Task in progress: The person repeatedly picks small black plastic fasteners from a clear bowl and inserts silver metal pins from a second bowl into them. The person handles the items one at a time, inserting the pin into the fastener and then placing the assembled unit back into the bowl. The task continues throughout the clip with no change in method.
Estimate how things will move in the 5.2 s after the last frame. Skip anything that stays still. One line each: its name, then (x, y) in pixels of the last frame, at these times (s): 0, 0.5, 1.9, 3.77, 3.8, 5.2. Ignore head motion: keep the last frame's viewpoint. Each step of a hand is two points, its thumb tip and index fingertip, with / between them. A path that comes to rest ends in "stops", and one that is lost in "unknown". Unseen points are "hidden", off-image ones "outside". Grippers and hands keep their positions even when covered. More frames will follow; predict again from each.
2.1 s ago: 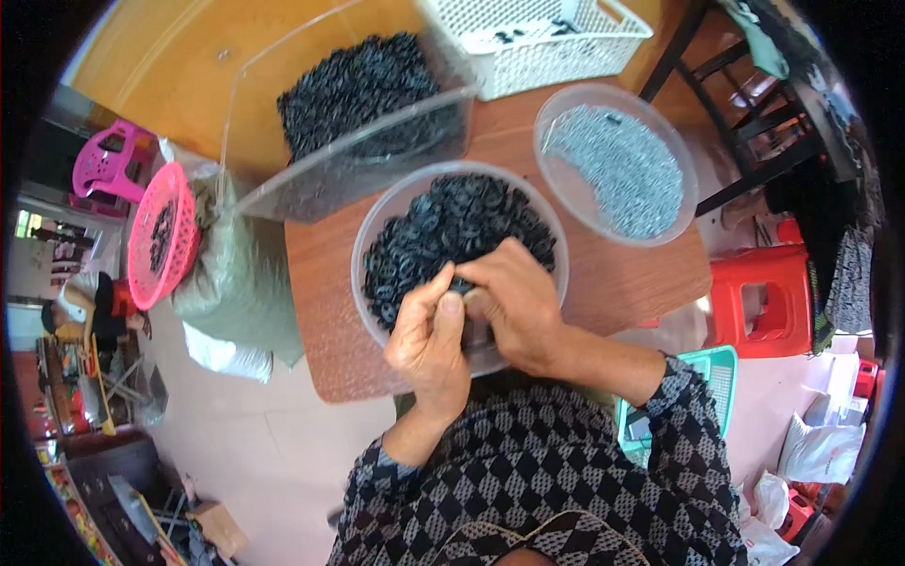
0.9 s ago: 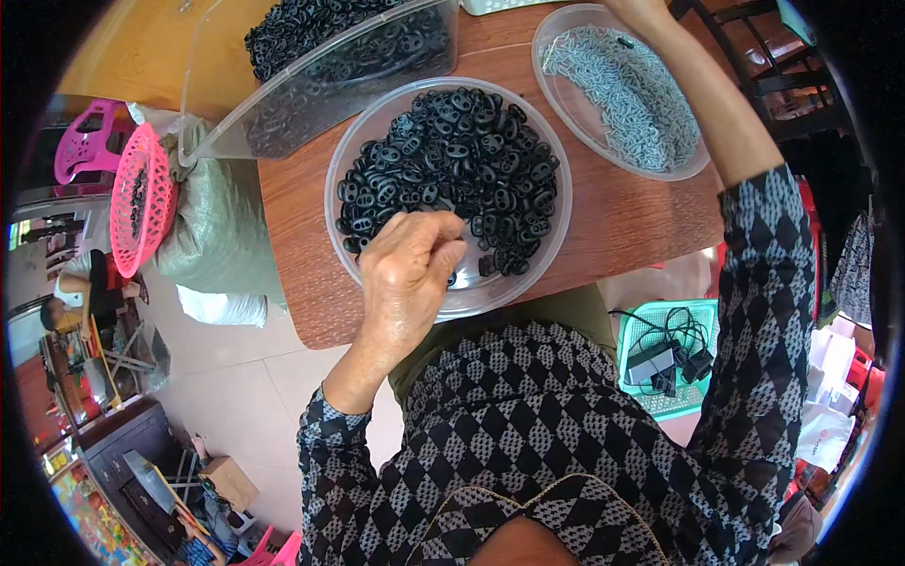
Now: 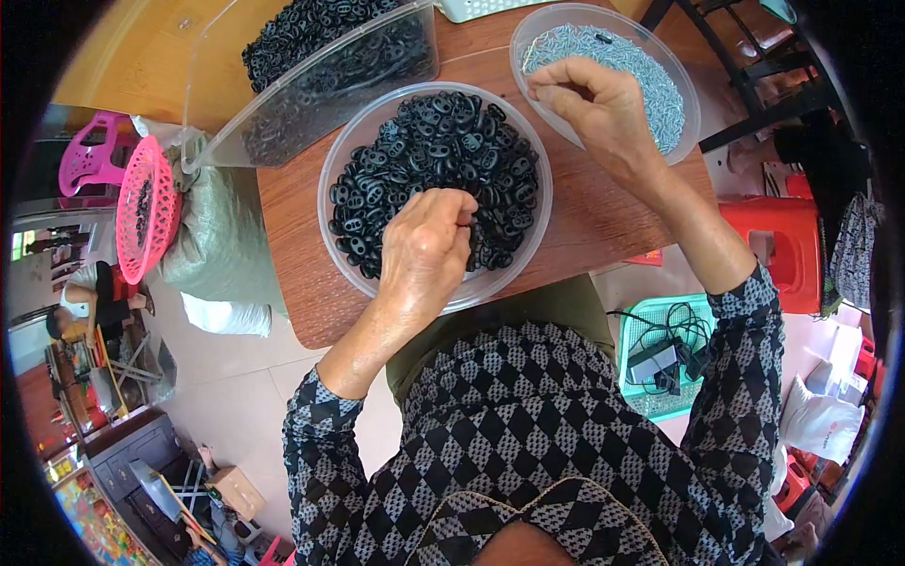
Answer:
black plastic fastener insert: hidden hidden (450, 210) (449, 224) (450, 221) (423, 242)
left hand: (461, 229)/(468, 210) (490, 266)/(503, 249) (439, 206)/(432, 189) (451, 236)/(443, 210) (450, 232)/(444, 205) (417, 241)/(411, 227)
right hand: (540, 89)/(536, 80) (548, 132)/(541, 123) (473, 218)/(461, 194) (466, 221)/(467, 225) (467, 220)/(465, 223) (526, 107)/(537, 110)

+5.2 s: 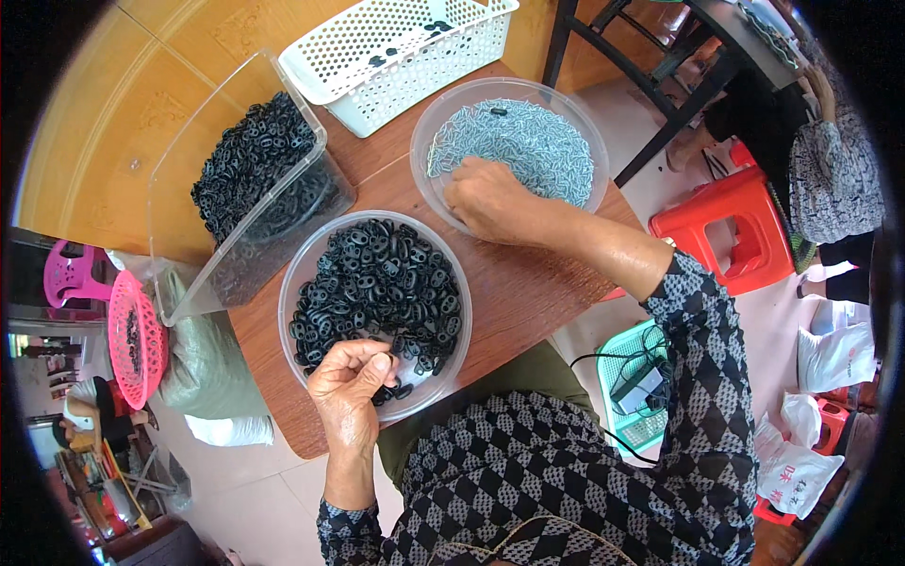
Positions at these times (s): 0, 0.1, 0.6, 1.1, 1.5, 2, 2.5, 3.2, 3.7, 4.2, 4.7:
black plastic fastener insert: (392, 355) (388, 355) (377, 349) (376, 344) (360, 341) (365, 343) (367, 344) (366, 340) (359, 338) (357, 343) (354, 336)
left hand: (386, 356)/(380, 344) (383, 355)/(377, 345) (378, 349)/(370, 335) (374, 345)/(365, 332) (361, 341)/(350, 323) (365, 345)/(353, 323) (365, 347)/(355, 325) (364, 341)/(355, 329) (360, 341)/(349, 326) stops
right hand: (457, 206)/(468, 204) (455, 207)/(466, 206) (451, 208)/(455, 205) (387, 337)/(382, 333) (381, 336)/(373, 329) (382, 336)/(376, 321) (383, 339)/(376, 325) (378, 336)/(372, 322) (379, 337)/(373, 328) (376, 337)/(378, 337) (366, 330)/(372, 332)

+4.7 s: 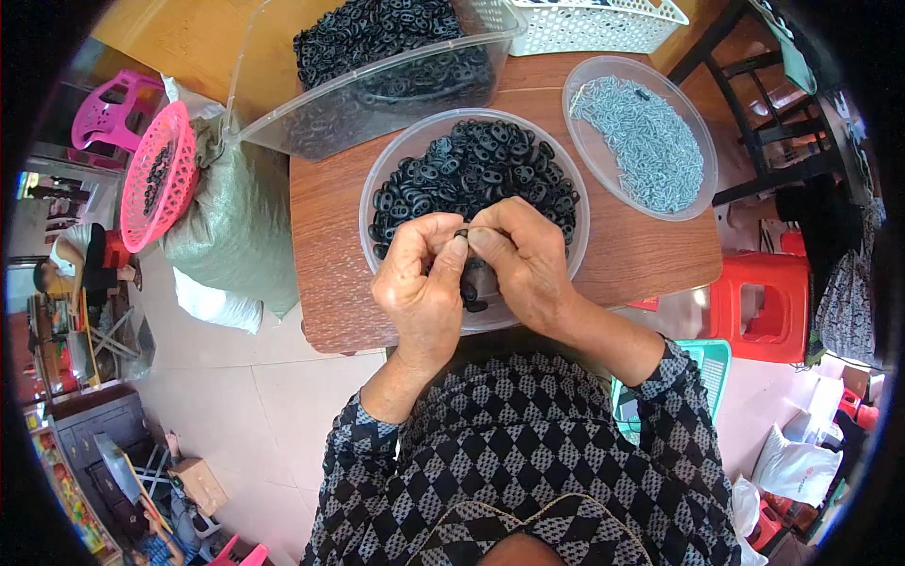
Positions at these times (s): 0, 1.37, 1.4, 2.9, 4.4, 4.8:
black plastic fastener insert: (461, 235) (464, 245) (463, 246) (435, 248) (466, 242) (464, 250)
left hand: (460, 240)/(455, 224) (458, 247)/(452, 210) (459, 249)/(451, 208) (433, 250)/(431, 236) (460, 245)/(459, 229) (463, 254)/(458, 239)
right hand: (480, 234)/(482, 238) (484, 236)/(483, 235) (482, 236)/(481, 235) (498, 265)/(496, 258) (492, 224)/(481, 217) (491, 230)/(483, 221)

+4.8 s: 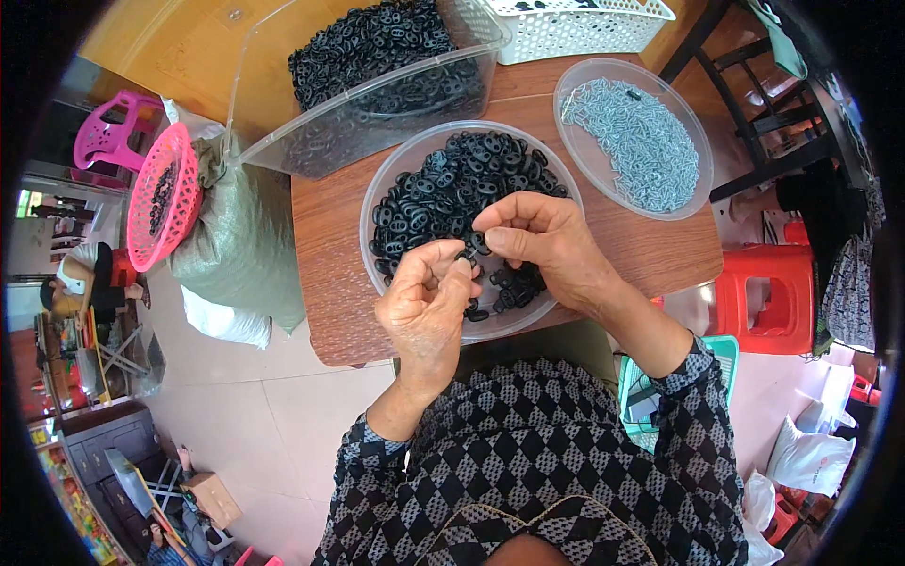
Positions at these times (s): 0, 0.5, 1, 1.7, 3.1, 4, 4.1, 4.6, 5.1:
black oval plastic fastener shell: (479, 242) (476, 246) (474, 244) (472, 244) (480, 241) (469, 244) (467, 245) (466, 243) (460, 243)
left hand: (464, 261)/(459, 246) (466, 259)/(459, 241) (466, 256)/(454, 237) (463, 253)/(456, 233) (470, 255)/(470, 221) (461, 256)/(457, 218) (462, 257)/(455, 223) (461, 258)/(455, 224) (448, 250)/(447, 226)
right hand: (490, 237)/(483, 228) (489, 242)/(484, 233) (489, 242)/(483, 235) (487, 243)/(479, 236) (494, 259)/(493, 225) (482, 268)/(479, 228) (480, 267)/(479, 228) (481, 264)/(479, 225) (473, 267)/(471, 229)

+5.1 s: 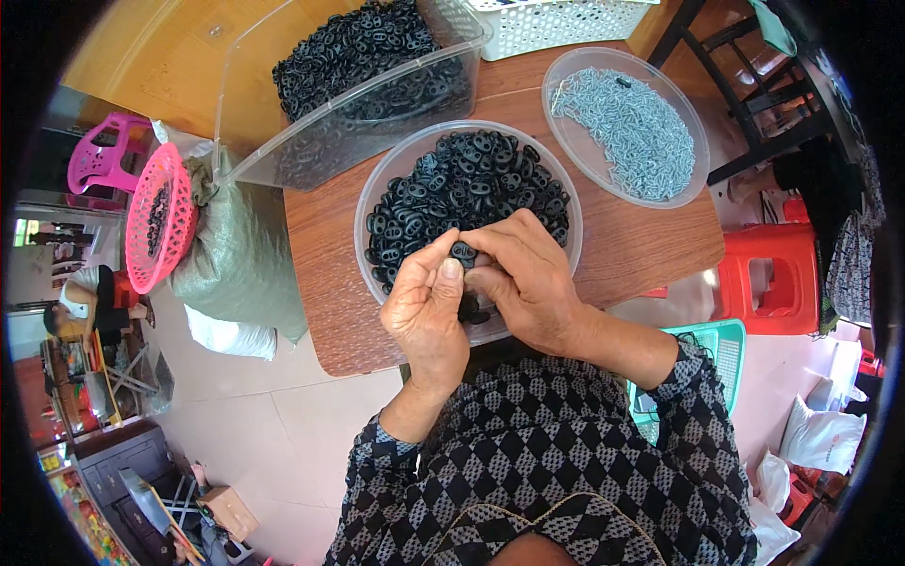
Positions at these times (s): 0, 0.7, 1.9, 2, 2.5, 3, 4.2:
black oval plastic fastener shell: (464, 253) (465, 255) (467, 258) (467, 260) (470, 272) hidden hidden
left hand: (453, 261)/(450, 236) (452, 260)/(452, 235) (463, 269)/(454, 237) (463, 271)/(454, 238) (456, 274)/(460, 255) (425, 248)/(411, 216) (475, 284)/(479, 273)
right hand: (478, 275)/(474, 240) (475, 277)/(476, 238) (471, 279)/(476, 239) (473, 279)/(474, 242) (481, 287)/(481, 262) (532, 150)/(532, 143) (627, 115)/(625, 108)

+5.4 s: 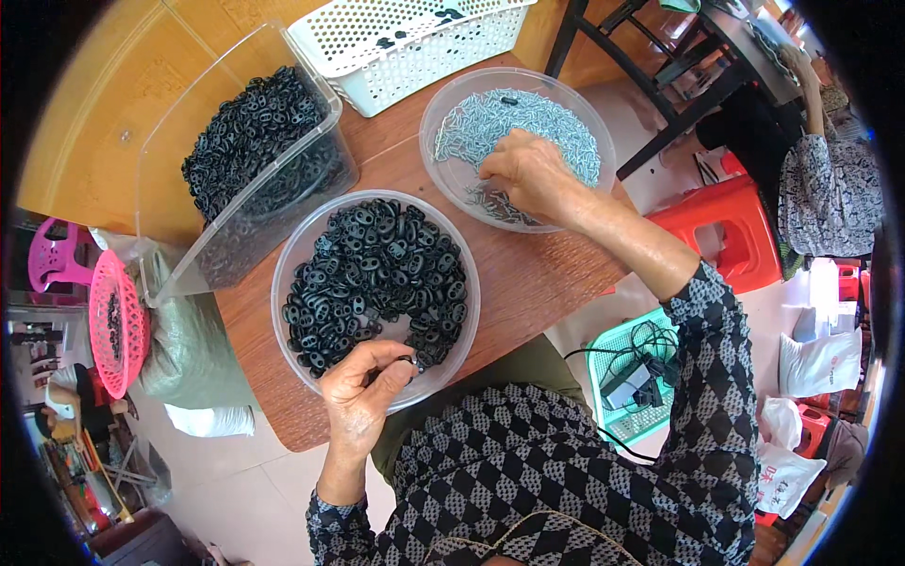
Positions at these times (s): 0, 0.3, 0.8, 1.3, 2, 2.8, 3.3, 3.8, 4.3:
black plastic fastener insert: (412, 361) (410, 355) (410, 352) (408, 348) (408, 346) (394, 330) (376, 323) stops
left hand: (407, 365)/(405, 352) (405, 360)/(404, 348) (408, 355)/(405, 343) (408, 352)/(404, 340) (407, 349)/(405, 338) (392, 332)/(391, 322) (370, 321)/(377, 313) stops
right hand: (495, 181)/(490, 176) (493, 170)/(486, 169) (482, 172)/(475, 166) (491, 166)/(486, 164) (502, 167)/(495, 166) (487, 152)/(491, 149) (405, 309)/(397, 302) (396, 314)/(387, 297) (394, 312)/(388, 300)

